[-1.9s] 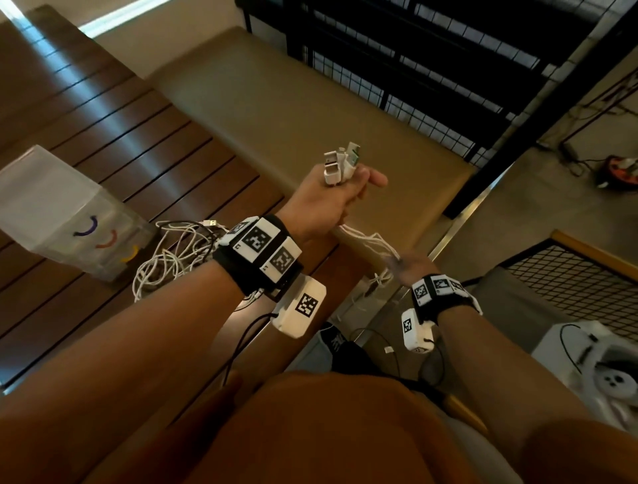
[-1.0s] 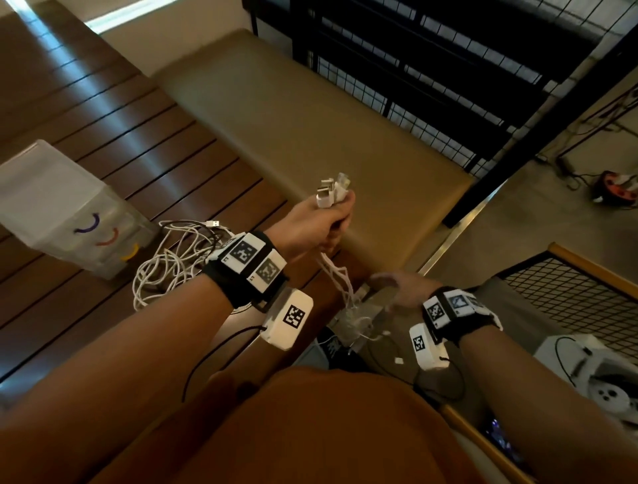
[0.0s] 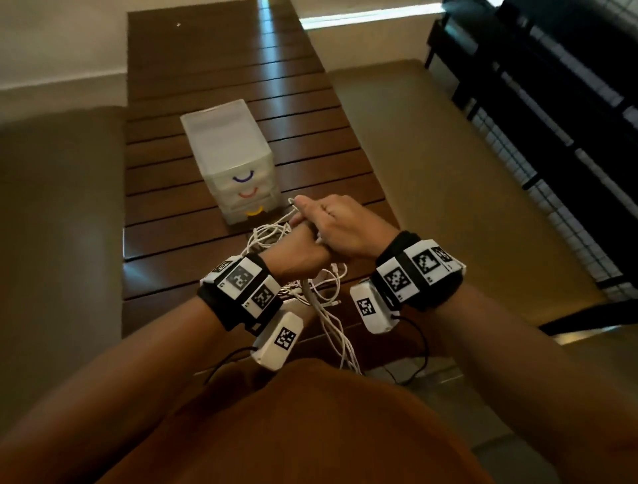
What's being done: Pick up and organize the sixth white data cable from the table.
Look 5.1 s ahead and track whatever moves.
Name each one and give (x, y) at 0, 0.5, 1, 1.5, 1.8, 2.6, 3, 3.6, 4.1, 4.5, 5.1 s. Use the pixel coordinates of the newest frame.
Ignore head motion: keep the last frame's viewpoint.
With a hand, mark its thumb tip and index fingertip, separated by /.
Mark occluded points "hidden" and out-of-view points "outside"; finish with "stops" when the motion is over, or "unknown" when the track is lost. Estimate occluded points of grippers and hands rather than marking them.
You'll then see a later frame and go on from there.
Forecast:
bundle of white data cables: (321, 299) (270, 299) (283, 298) (282, 297) (284, 297) (299, 289) (299, 299) (296, 293) (278, 279) (285, 283) (272, 300)
tangled pile of white cables: (274, 242) (274, 242) (302, 255) (303, 251) (304, 252) (287, 237) (295, 243) (287, 233) (295, 203) (284, 233) (275, 227)
white data cable: hidden hidden hidden hidden hidden (298, 205) (300, 177) (278, 231) (276, 214) (252, 212) (324, 187)
left hand: (342, 247)/(350, 238) (269, 218)/(267, 249) (286, 231)/(297, 227) (281, 227)/(286, 235) (286, 228)/(290, 232) (308, 222)/(307, 217) (325, 223)/(321, 231) (299, 208)/(299, 218) (275, 183)/(272, 200) (296, 204)/(290, 196) (268, 223)/(264, 233)
right hand: (296, 196)/(291, 230) (322, 225)/(316, 230) (299, 221)/(302, 221) (307, 230)/(321, 234) (320, 247)/(330, 251) (292, 199)/(291, 204) (296, 157)/(288, 156) (299, 229)/(289, 221) (312, 254)/(313, 235) (293, 207)/(283, 210) (330, 184)/(317, 185)

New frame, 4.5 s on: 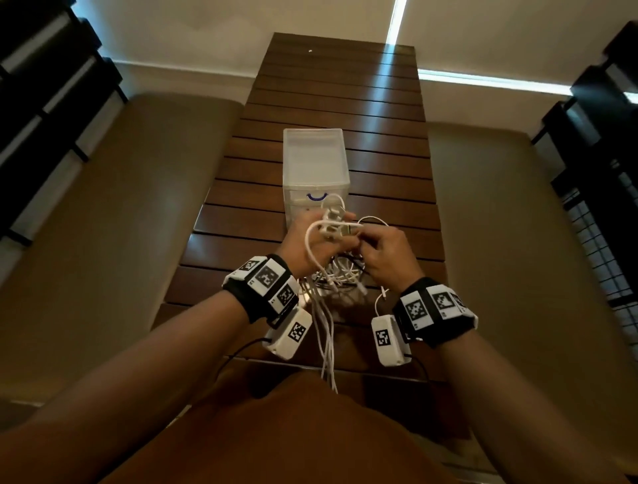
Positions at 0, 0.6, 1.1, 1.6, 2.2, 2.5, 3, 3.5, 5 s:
bundle of white data cables: (319, 307) (301, 317) (306, 318) (311, 319) (312, 317) (312, 320) (347, 319) (396, 323) (445, 412)
tangled pile of white cables: (341, 271) (331, 260) (336, 270) (346, 271) (340, 272) (336, 262) stops
white data cable: (314, 232) (388, 233) (359, 301) (381, 226) (369, 252) (391, 285) (383, 316) (435, 358) hidden
left hand: (357, 239)/(353, 230) (324, 245)/(317, 253) (330, 256)/(320, 267) (347, 246)/(338, 253) (341, 253)/(339, 252) (329, 239)/(326, 228) (392, 261)/(390, 255) (451, 227)/(434, 258) (551, 391)/(506, 404)
right hand: (352, 240)/(342, 240) (395, 232)/(382, 228) (346, 241)/(344, 249) (392, 227)/(391, 194) (370, 248)/(365, 255) (380, 261)/(380, 267) (368, 270)/(364, 261) (441, 361)/(418, 388) (418, 478)/(445, 438)

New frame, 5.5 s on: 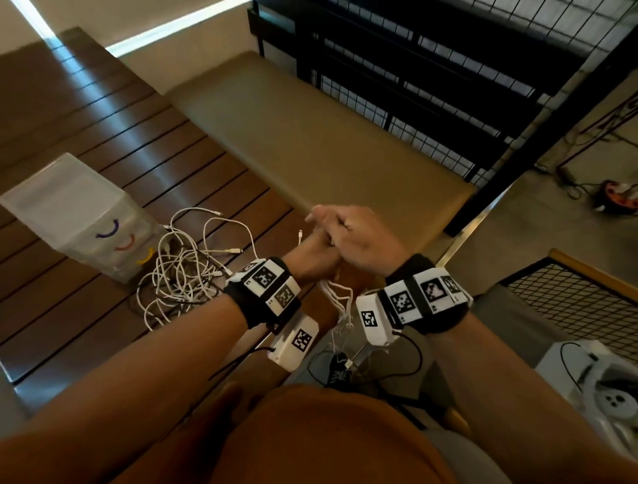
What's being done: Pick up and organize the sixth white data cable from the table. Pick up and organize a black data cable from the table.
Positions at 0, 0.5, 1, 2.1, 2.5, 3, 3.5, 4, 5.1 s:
bundle of white data cables: (337, 294) (298, 281) (236, 253) (216, 289) (194, 312) (189, 351) (173, 376) (168, 374) (204, 354)
tangled pile of white cables: (184, 269) (184, 269) (184, 269) (184, 269) (184, 269) (184, 269) (165, 305) (175, 296) (69, 308)
black data cable: hidden hidden hidden hidden hidden hidden (180, 301) (182, 300) (106, 200)
left hand: (344, 248)/(350, 246) (316, 215)/(317, 216) (203, 162)/(199, 167) (152, 241)/(152, 230) (149, 248)/(145, 260) (143, 297)/(138, 293) (102, 312)/(101, 346) (110, 313)/(105, 343) (148, 306)/(138, 307)
right hand: (312, 209)/(306, 226) (267, 178)/(277, 214) (214, 182)/(198, 225) (90, 223)/(117, 225) (33, 228)/(76, 252) (10, 284)/(39, 327) (161, 280)/(156, 278) (182, 291)/(185, 292) (47, 102)/(9, 113)

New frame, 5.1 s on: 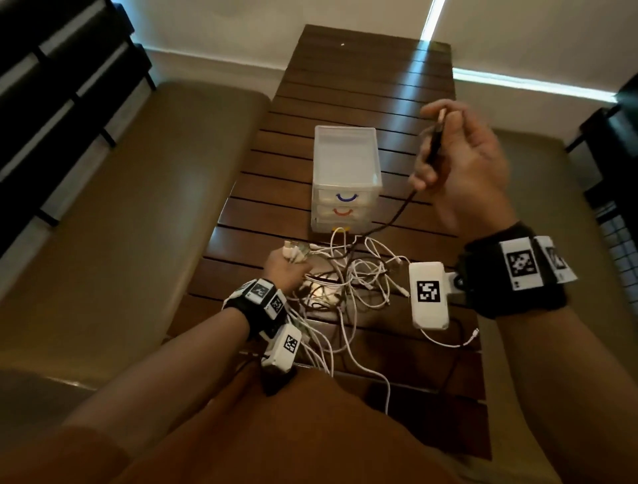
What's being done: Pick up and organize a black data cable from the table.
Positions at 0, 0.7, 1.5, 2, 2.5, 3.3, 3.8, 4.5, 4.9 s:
bundle of white data cables: (309, 334) (327, 314) (348, 251) (339, 325) (338, 342) (324, 320) (320, 329) (305, 328) (320, 309)
tangled pile of white cables: (354, 274) (354, 274) (354, 274) (354, 274) (386, 301) (359, 282) (353, 294) (385, 259) (393, 268)
black data cable: (404, 208) (339, 264) (380, 263) (356, 269) (354, 249) (264, 230) (337, 233) (402, 178) (375, 182)
left hand: (316, 265)/(311, 259) (343, 253)/(348, 240) (383, 172)/(375, 204) (365, 246)/(363, 252) (376, 258)/(364, 258) (315, 191)/(329, 205) (357, 228)/(359, 222) (350, 256)/(338, 262) (352, 227)/(356, 217)
right hand: (443, 117)/(420, 111) (337, 247)/(329, 263) (349, 275)/(365, 285) (373, 245)/(367, 245) (371, 230)/(367, 222) (388, 270)/(382, 266) (354, 233)/(345, 237) (427, 161)/(429, 147) (379, 187)/(377, 171)

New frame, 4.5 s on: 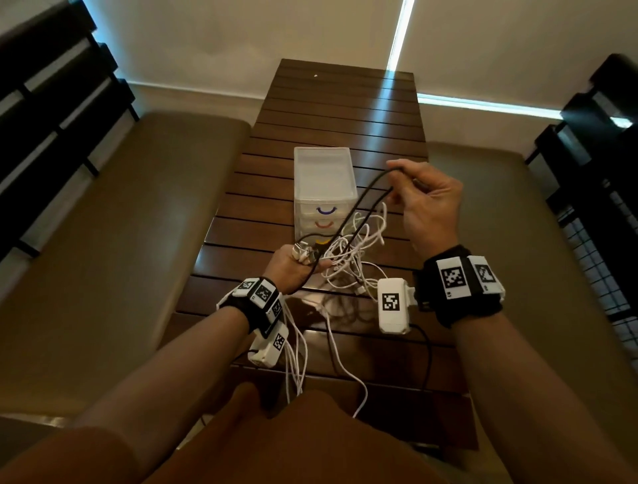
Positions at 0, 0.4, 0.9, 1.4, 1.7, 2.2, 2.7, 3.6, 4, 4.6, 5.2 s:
bundle of white data cables: (293, 334) (306, 313) (333, 347) (314, 303) (313, 314) (311, 350) (308, 357) (300, 377) (301, 335) (422, 350) (485, 403)
tangled pile of white cables: (354, 250) (363, 259) (365, 267) (340, 268) (337, 275) (360, 274) (339, 275) (356, 272) (364, 275) stops
black data cable: (371, 188) (347, 193) (373, 189) (189, 256) (189, 250) (309, 143) (302, 183) (344, 177) (398, 151) (551, 395) (483, 409)
left hand: (332, 263)/(321, 270) (332, 235)/(335, 226) (373, 269)/(362, 277) (325, 218)/(336, 227) (337, 225)/(347, 232) (357, 276)/(349, 276) (355, 262)/(344, 261) (353, 270)/(344, 273) (330, 241)/(330, 242) (505, 317)/(520, 330) (585, 411)/(597, 434)
right hand: (391, 172)/(390, 159) (352, 197)/(349, 183) (383, 162)/(375, 153) (352, 269)/(346, 265) (339, 266)/(337, 253) (368, 204)/(365, 196) (351, 252)/(350, 244) (374, 225)/(378, 225) (456, 216)/(451, 214) outside (444, 389)/(454, 389)

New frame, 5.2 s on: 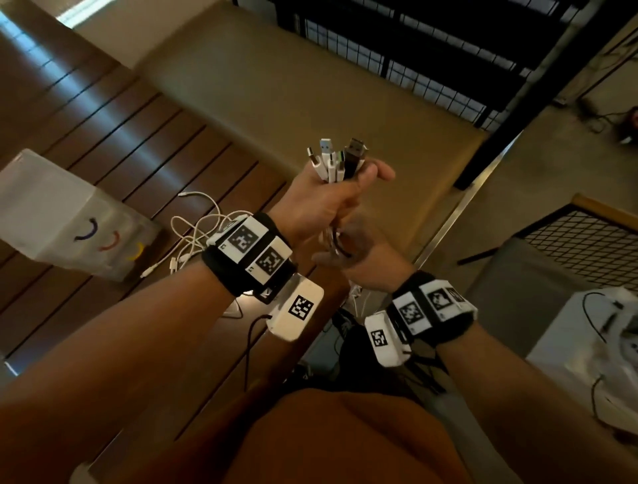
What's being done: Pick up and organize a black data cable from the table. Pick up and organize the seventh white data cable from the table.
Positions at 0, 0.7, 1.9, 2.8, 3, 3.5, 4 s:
bundle of white data cables: (334, 234) (364, 245) (345, 245) (244, 219) (223, 270) (181, 348) (175, 338)
tangled pile of white cables: (197, 234) (197, 234) (197, 234) (197, 234) (197, 234) (197, 234) (215, 272)
black data cable: (337, 239) (378, 248) hidden (250, 217) (229, 264) (187, 339) (178, 332)
left hand: (372, 172)/(388, 178) (362, 160)/(379, 187) (360, 153)/(358, 166) (185, 118)/(172, 138) (186, 165)/(157, 193) (105, 266)/(110, 276) (107, 264)/(114, 269)
right hand: (313, 253)/(318, 245) (393, 314)/(405, 292) (317, 113)/(326, 157) (334, 245)/(347, 264) (310, 250)/(308, 250) (220, 258)/(212, 266) (234, 269)/(230, 268)

